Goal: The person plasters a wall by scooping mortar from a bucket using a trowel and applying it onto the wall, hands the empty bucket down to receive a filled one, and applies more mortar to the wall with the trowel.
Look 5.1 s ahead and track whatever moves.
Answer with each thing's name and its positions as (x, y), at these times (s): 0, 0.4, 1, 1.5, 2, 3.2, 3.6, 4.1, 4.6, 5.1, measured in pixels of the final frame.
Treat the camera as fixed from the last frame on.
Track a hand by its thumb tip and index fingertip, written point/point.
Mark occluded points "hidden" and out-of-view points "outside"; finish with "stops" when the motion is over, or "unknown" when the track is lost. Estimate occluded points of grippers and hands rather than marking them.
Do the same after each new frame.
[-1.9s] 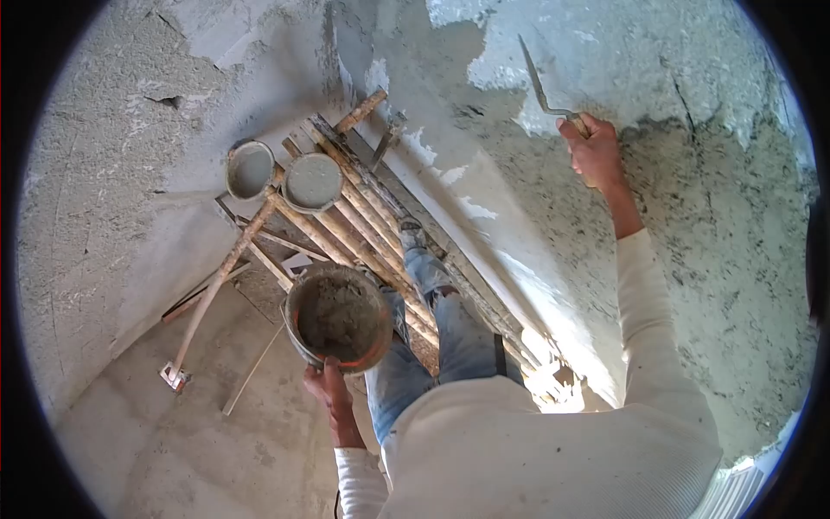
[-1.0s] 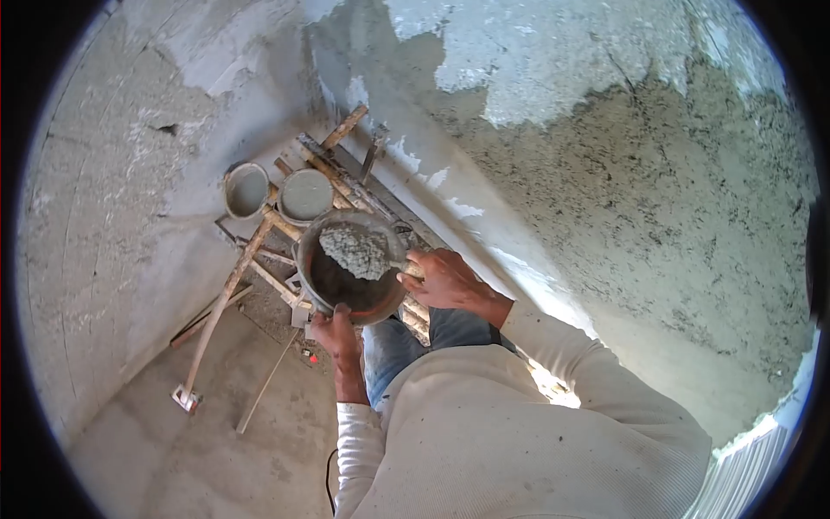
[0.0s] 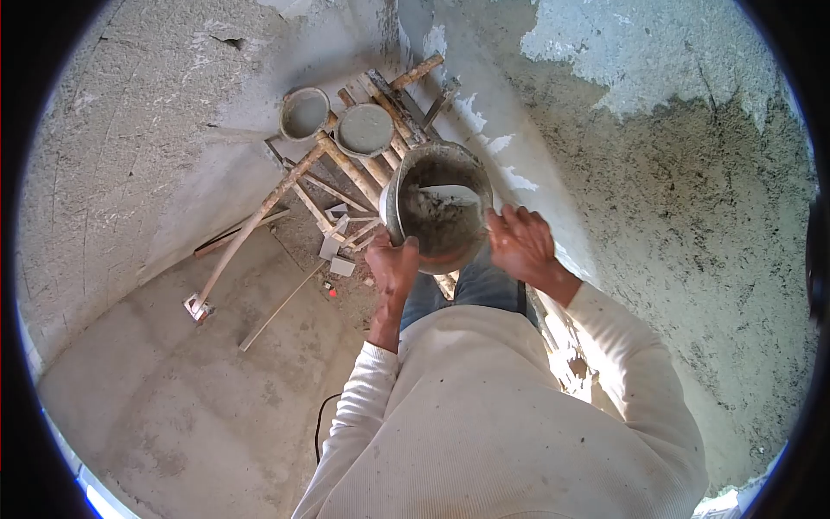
mortar-caked orange bucket: (438, 208) (427, 199) (364, 231) (381, 226) (407, 196) (409, 208) (455, 175) (419, 191) (370, 236) (447, 216)
wooden-handled metal trowel: (464, 204) (433, 220) (447, 166) (477, 175) (424, 209) (466, 171) (459, 199) (454, 199) (630, 128) (467, 201)
left hand: (409, 241)/(403, 232) (403, 239)/(400, 229) (353, 271)/(351, 265) (367, 262)/(363, 253) (383, 239)/(382, 233) (387, 243)/(379, 236) (421, 219)/(415, 200) (401, 234)/(398, 224) (354, 266)/(353, 258) (412, 245)/(409, 233)
right hand: (498, 234)/(493, 213) (453, 246)/(458, 231) (468, 169)/(472, 180) (517, 198)/(515, 185) (444, 234)/(450, 215) (493, 203)/(492, 189) (481, 234)/(485, 222) (469, 235)/(479, 222) (638, 149)/(634, 154) (470, 241)/(475, 223)

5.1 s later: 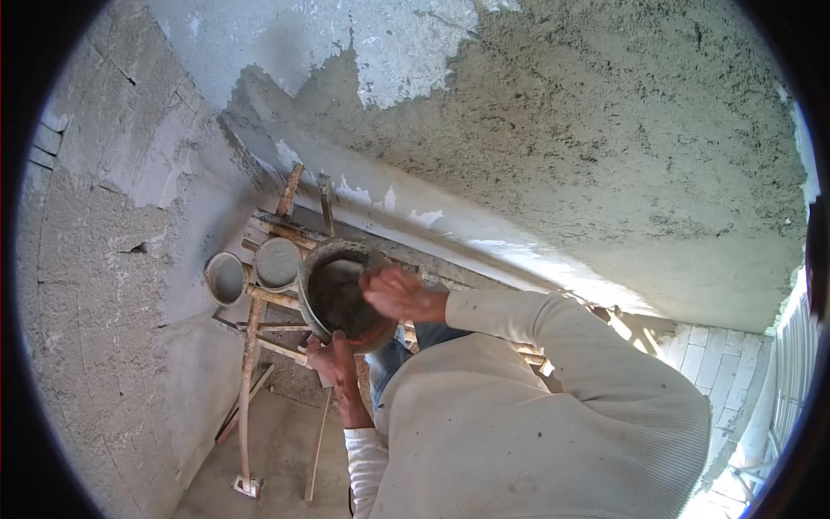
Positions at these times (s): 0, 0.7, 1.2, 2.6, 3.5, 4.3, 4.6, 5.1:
mortar-caked orange bucket: (349, 296) (339, 279) (314, 339) (325, 278) (307, 357) (312, 268) (317, 260) (319, 274)
wooden-handled metal trowel: (357, 274) (352, 297) (330, 287) (335, 305) (376, 74) (341, 259) (333, 293) (346, 284)
left hand: (337, 334)/(331, 326) (332, 319)/(329, 313) (319, 372)/(314, 366) (323, 327)/(314, 316) (308, 390)/(303, 383) (301, 313)/(283, 293) (312, 316)/(301, 299) (323, 320)/(316, 313)
right hand: (380, 301)/(374, 285) (372, 313)/(376, 298) (353, 280)/(356, 281) (348, 322)/(354, 312) (397, 80)/(402, 84) (370, 280)/(360, 266) (351, 303)/(357, 297) (364, 302)/(379, 304)

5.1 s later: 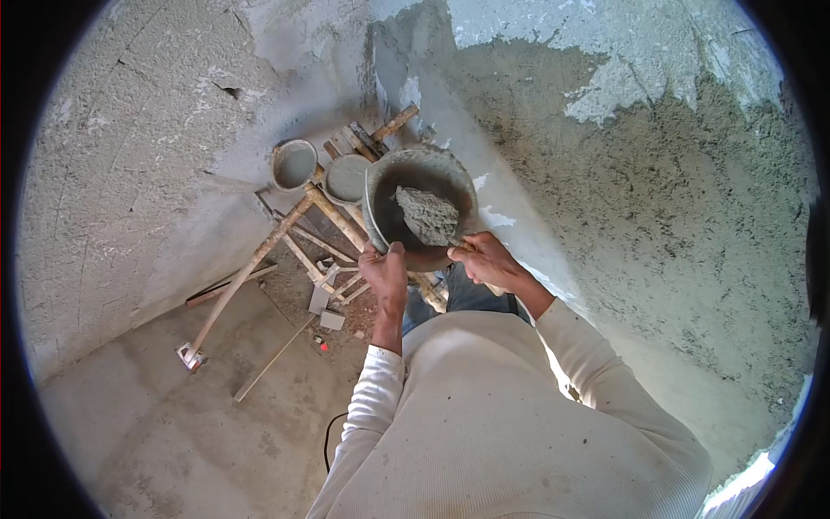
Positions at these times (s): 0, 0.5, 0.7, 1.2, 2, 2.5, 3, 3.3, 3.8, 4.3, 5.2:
mortar-caked orange bucket: (420, 206) (345, 272) (338, 292) (414, 211) (424, 177) (371, 216) (336, 279) (379, 217) (351, 216) (299, 269) (278, 215)
wooden-handled metal trowel: (442, 228) (365, 160) (461, 49) (442, 183) (430, 199) (391, 142) (539, 2) (445, 183) (454, 126) (402, 135) (287, 174)
left hand: (398, 248)/(396, 238) (341, 307)/(335, 297) (337, 333)/(331, 325) (392, 247)/(383, 234) (395, 219)/(393, 207) (364, 256)/(361, 251) (331, 317)/(326, 311) (363, 253)/(361, 247) (350, 253)/(347, 249) (302, 292)/(299, 292) (281, 229)/(283, 232)
right hand: (451, 253)/(458, 263) (398, 159)/(405, 160) (469, 58)/(475, 64) (460, 216)/(450, 202) (448, 222)/(450, 196) (404, 165)/(416, 150) (549, 11)/(550, 22) (478, 198)/(474, 189) (472, 151)/(469, 143) (416, 148)/(415, 141) (298, 167)/(296, 161)

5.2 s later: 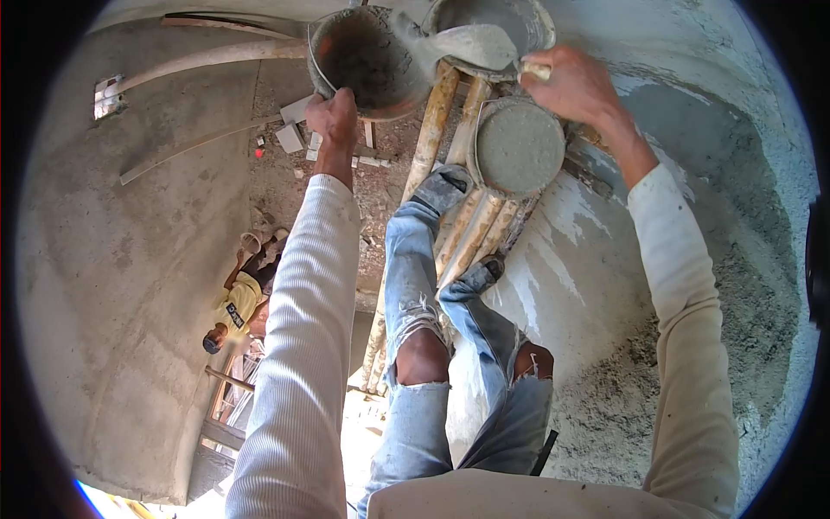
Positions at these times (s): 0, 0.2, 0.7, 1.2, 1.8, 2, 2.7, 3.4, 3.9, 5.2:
mortar-caked orange bucket: (370, 62) (355, 79) (525, 349) (633, 468) (653, 518) outside outside outside outside outside
wooden-handled metal trowel: (493, 53) (501, 69) (607, 291) (616, 486) outside outside outside (699, 508) outside outside
left hand: (346, 94)/(343, 98) (330, 120)/(330, 124) (442, 415)/(441, 391) (562, 506)/(574, 500) outside outside outside outside outside outside/(685, 516)
right hand: (531, 83)/(534, 63) (544, 112)/(540, 94) (616, 357)/(614, 331) (618, 498)/(613, 487) outside outside outside outside/(673, 514) outside outside

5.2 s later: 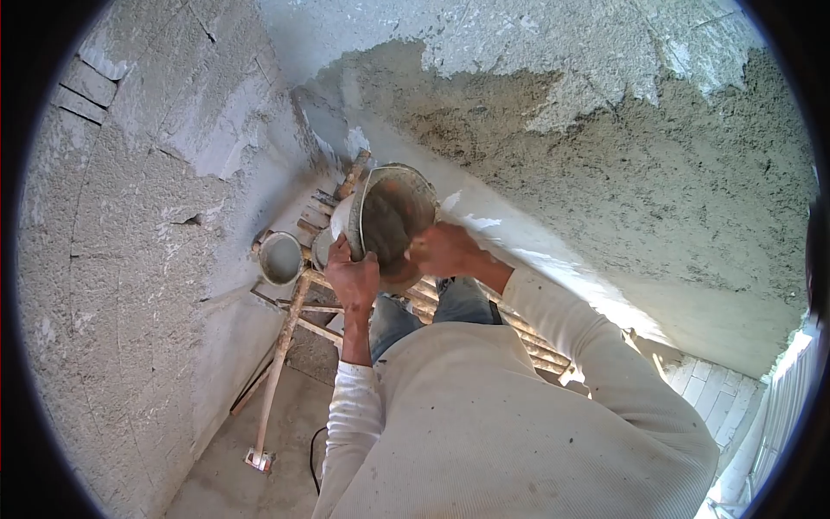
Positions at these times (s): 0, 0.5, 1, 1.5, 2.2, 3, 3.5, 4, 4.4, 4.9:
mortar-caked orange bucket: (389, 226) (395, 235) (419, 248) (421, 234) (321, 313) (376, 241) (417, 210) (394, 232) (329, 315) (397, 274)
wooden-handled metal trowel: (405, 244) (405, 233) (441, 232) (429, 257) (329, 214) (388, 233) (423, 234) (419, 215) (383, 204) (415, 241)
left hand: (367, 255)/(350, 236) (372, 261)/(360, 242) (399, 267)/(390, 244) (401, 279)/(390, 261) (326, 347)/(319, 340) (368, 274)/(349, 260) (397, 246)/(382, 228) (385, 269)/(380, 259) (331, 346)/(328, 343) (382, 307)/(375, 298)
right hand: (416, 254)/(422, 244) (413, 252)/(422, 240) (458, 247)/(464, 237) (450, 273)/(455, 264) (356, 219)/(365, 210) (407, 251)/(402, 243) (445, 247)/(440, 236) (440, 234)/(446, 222) (398, 198)/(406, 205) (444, 259)/(446, 247)

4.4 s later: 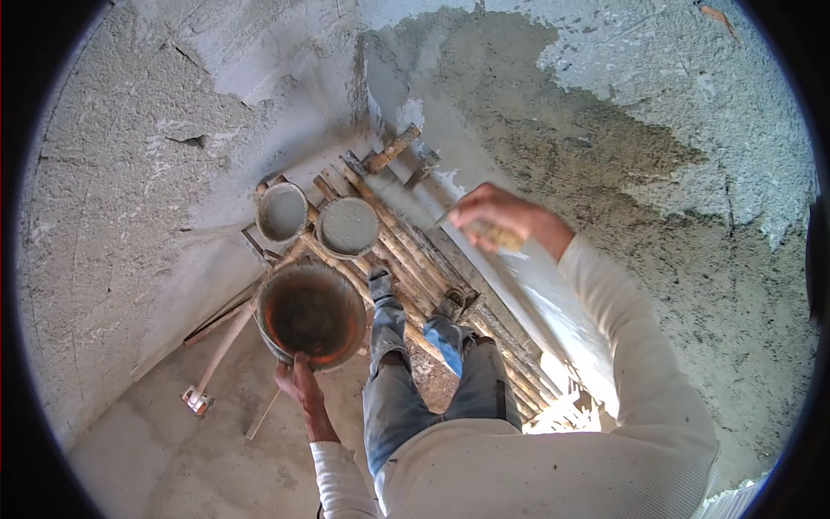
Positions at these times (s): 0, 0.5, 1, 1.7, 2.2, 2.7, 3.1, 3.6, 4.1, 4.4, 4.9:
mortar-caked orange bucket: (310, 315) (411, 307) (554, 315) (534, 293) (352, 326) (371, 333) (432, 304) (396, 320) (390, 310) (390, 313) (381, 311)
wooden-handled metal trowel: (428, 217) (450, 279) (563, 313) (546, 317) (465, 264) (595, 247) (516, 176) (584, 193) (541, 160) (563, 141) (630, 204)
left hand: (301, 354)/(299, 347) (378, 342)/(373, 327) (519, 332)/(529, 296) (492, 329)/(493, 310) (344, 361)/(336, 352) (361, 365)/(355, 357) (415, 337)/(411, 327) (379, 351)/(375, 343) (374, 341)/(370, 336) (373, 344)/(370, 339) (363, 342)/(359, 339)
right hand: (452, 217)/(457, 228) (478, 316)/(484, 300) (574, 340)/(574, 328) (554, 347)/(551, 351) (481, 281)/(486, 277) (598, 264)/(596, 266) (519, 195)/(522, 194) (595, 217)/(596, 217) (553, 185)/(558, 185) (570, 168)/(572, 169) (637, 234)/(642, 232)

